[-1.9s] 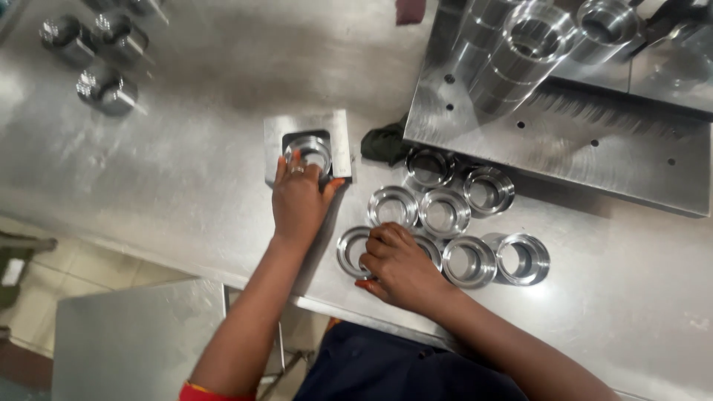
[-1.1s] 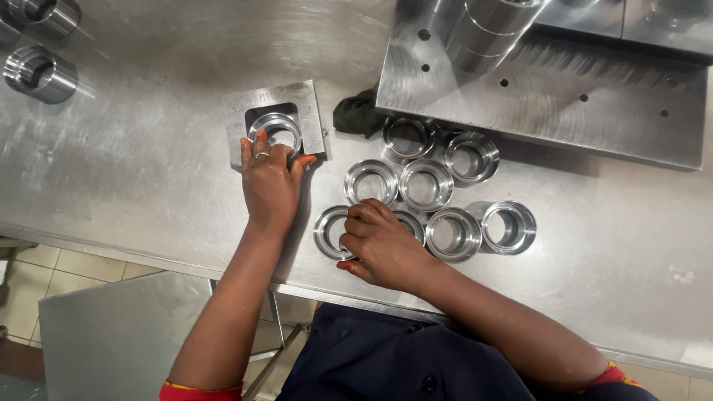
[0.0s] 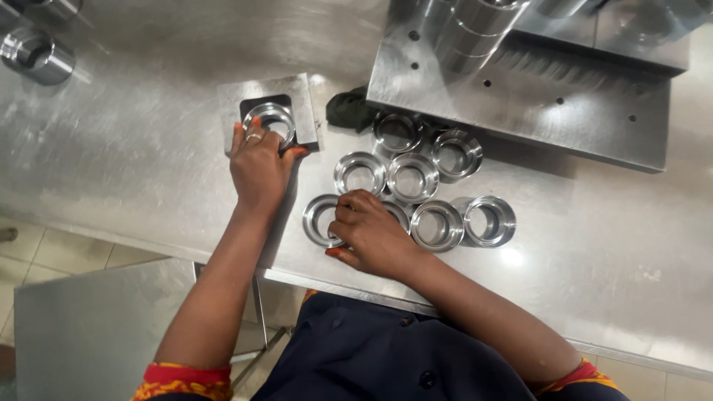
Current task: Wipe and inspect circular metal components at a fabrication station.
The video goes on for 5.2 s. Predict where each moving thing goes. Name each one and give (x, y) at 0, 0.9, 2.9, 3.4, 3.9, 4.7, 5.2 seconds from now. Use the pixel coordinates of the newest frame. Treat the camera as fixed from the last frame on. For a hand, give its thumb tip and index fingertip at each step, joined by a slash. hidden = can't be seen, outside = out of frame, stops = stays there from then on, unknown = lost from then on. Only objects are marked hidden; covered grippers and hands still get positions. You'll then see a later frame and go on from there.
shiny steel ring: (269, 126) (319, 180) (318, 197) stops
shiny steel ring: (326, 221) (343, 224) hidden hidden (347, 244) stops
shiny steel ring: (387, 218) (405, 238) stops
shiny steel ring: (412, 178) (418, 180) hidden hidden hidden hidden (435, 195)
shiny steel ring: hidden hidden hidden hidden hidden (70, 167) (91, 211)
left hand: (301, 151)/(280, 147) (371, 225)/(328, 190) outside outside (17, 28)/outside (167, 160)/(121, 136) (244, 188)/(202, 171)
right hand: (331, 255)/(336, 232) (385, 181)/(406, 139) (427, 222)/(438, 194) (422, 216)/(433, 185) (407, 174)/(421, 149) (411, 171)/(425, 145) (415, 169)/(430, 143)

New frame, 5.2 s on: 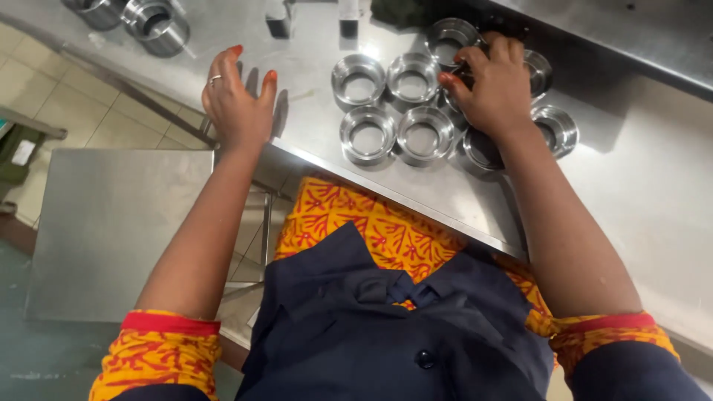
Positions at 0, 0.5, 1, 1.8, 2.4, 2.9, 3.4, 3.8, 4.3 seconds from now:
shiny steel ring: (359, 80) (352, 93) (355, 92) (349, 97) (349, 97) (349, 97) (349, 97) (390, 93) (421, 66)
shiny steel ring: (368, 135) (362, 149) (369, 150) (360, 151) (360, 151) (360, 151) (360, 151) (363, 156) (366, 156)
shiny steel ring: (413, 79) (413, 79) (413, 79) (413, 79) (413, 79) (413, 79) (413, 79) (441, 121) (443, 126)
shiny steel ring: (462, 98) (462, 98) (462, 98) (462, 98) (462, 98) (462, 98) (466, 111) (490, 152) (491, 157)
shiny steel ring: (486, 150) (486, 150) (486, 150) (486, 150) (486, 150) (486, 150) (486, 150) (490, 209) (490, 214)
shiny steel ring: (452, 45) (452, 45) (452, 45) (452, 45) (452, 45) (452, 45) (452, 45) (491, 93) (498, 95)
shiny steel ring: (156, 25) (156, 25) (156, 25) (165, 51) (283, 6) (283, 9) (302, 69) (345, 60) (377, 36)
left hand: (272, 77)/(236, 50) (370, 128)/(335, 52) (383, 148)/(373, 78) (237, 87)/(175, 55) (331, 51)/(300, 36) (315, 40)/(294, 35) (350, 110)/(312, 93) (388, 120)/(349, 81) (423, 112)/(383, 48)
right hand: (441, 82)/(460, 58) (437, 93)/(455, 65) (430, 98)/(447, 65) (427, 98)/(442, 62) (430, 98)/(446, 63) (429, 97)/(445, 64) (444, 102)/(462, 69) (466, 103)/(486, 101) (462, 98)/(487, 99)

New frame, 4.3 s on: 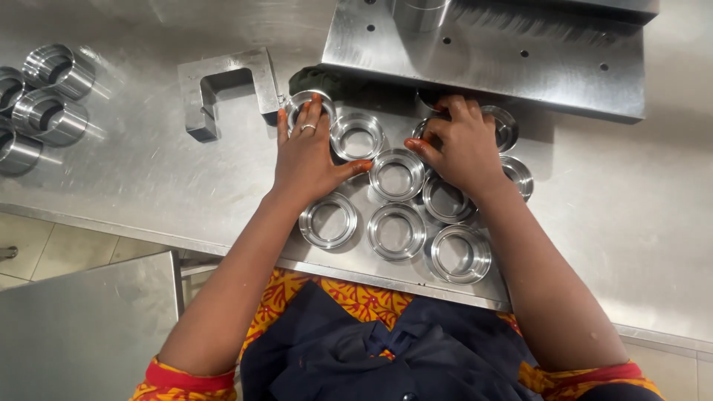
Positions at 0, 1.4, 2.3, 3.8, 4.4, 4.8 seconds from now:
shiny steel ring: (11, 148) (207, 189) (225, 104) (327, 167) stops
shiny steel ring: (49, 116) (49, 116) (49, 116) (121, 168) (229, 122) (232, 112)
left hand: (373, 168)/(323, 115) (228, 206)/(232, 184) (278, 128)/(243, 104) (166, 167)/(108, 146) (260, 136)/(247, 126) (268, 128)/(242, 117)

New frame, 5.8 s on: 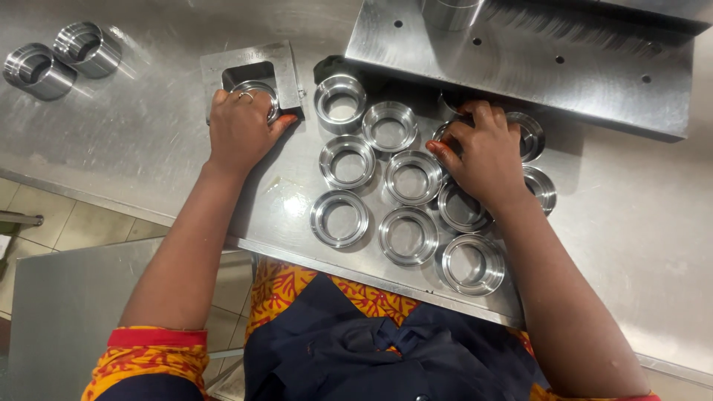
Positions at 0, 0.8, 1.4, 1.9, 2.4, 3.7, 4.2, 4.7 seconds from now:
U-shaped steel gauge: (246, 58) (246, 58) (265, 70) (267, 76) stops
shiny steel ring: (253, 102) (258, 107) (277, 120) (286, 113) (290, 115) (288, 111) stops
left hand: (292, 122)/(267, 114) (298, 126)/(273, 125) (255, 61)/(248, 53) (279, 88)/(262, 68) (278, 75)/(261, 63) stops
right hand: (429, 150)/(448, 141) (429, 148)/(445, 140) (392, 158)/(393, 141) (261, 155)/(273, 124) (264, 144)/(276, 128) (270, 138)/(274, 122) (256, 152)/(272, 124) (265, 147)/(275, 123)

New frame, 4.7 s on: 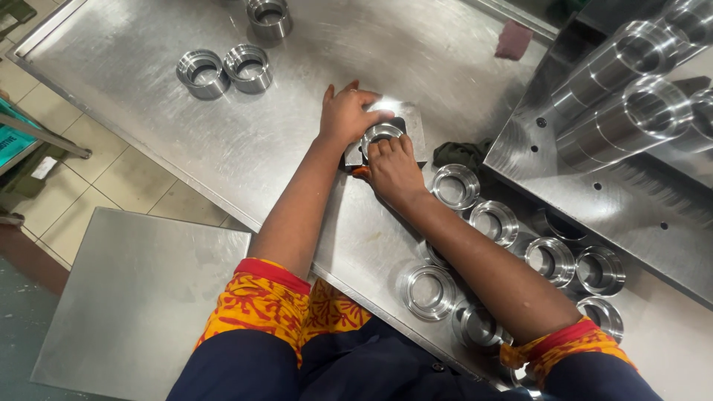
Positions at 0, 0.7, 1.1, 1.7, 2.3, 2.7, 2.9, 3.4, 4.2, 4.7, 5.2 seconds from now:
U-shaped steel gauge: (384, 113) (383, 113) (382, 123) (369, 152) (344, 157) stops
shiny steel ring: (383, 143) (382, 143) (382, 154) (380, 181) (361, 146) stops
left hand: (393, 115)/(380, 101) (392, 115)/(377, 101) (389, 130)/(370, 113) (377, 233)/(361, 160) (351, 180)/(336, 157) stops
right hand: (360, 171)/(376, 153) (358, 171)/(375, 154) (356, 190)/(374, 165) (377, 217)/(380, 194) (376, 170)/(362, 158) (376, 157)/(364, 148) (378, 153)/(365, 147) (377, 148)/(374, 146) (374, 164)/(372, 142) (368, 147)/(348, 138) (369, 160)/(357, 148)

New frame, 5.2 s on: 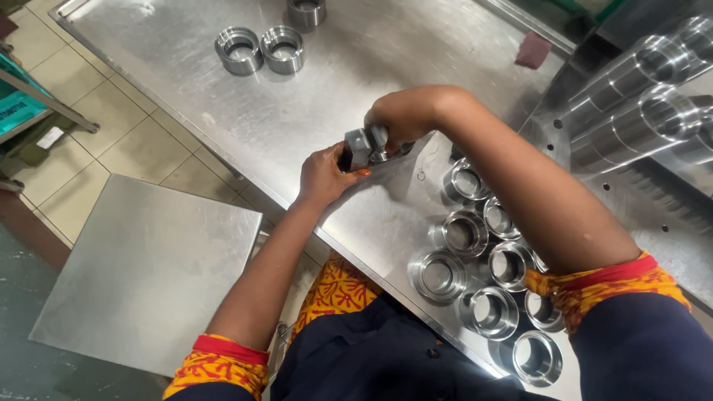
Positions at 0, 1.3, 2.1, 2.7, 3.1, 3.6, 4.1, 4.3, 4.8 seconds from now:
shiny steel ring: (381, 139) (383, 140) (390, 137) (381, 136) (392, 140) (391, 132) (385, 131) (387, 130) (387, 124)
right hand: (391, 156)/(380, 144) (401, 154)/(385, 143) (386, 141)/(376, 139) (385, 155)/(369, 136) (386, 130)/(366, 131) (386, 132)/(363, 122) (381, 137)/(373, 109) (376, 176)/(383, 144) (374, 154)/(383, 144)

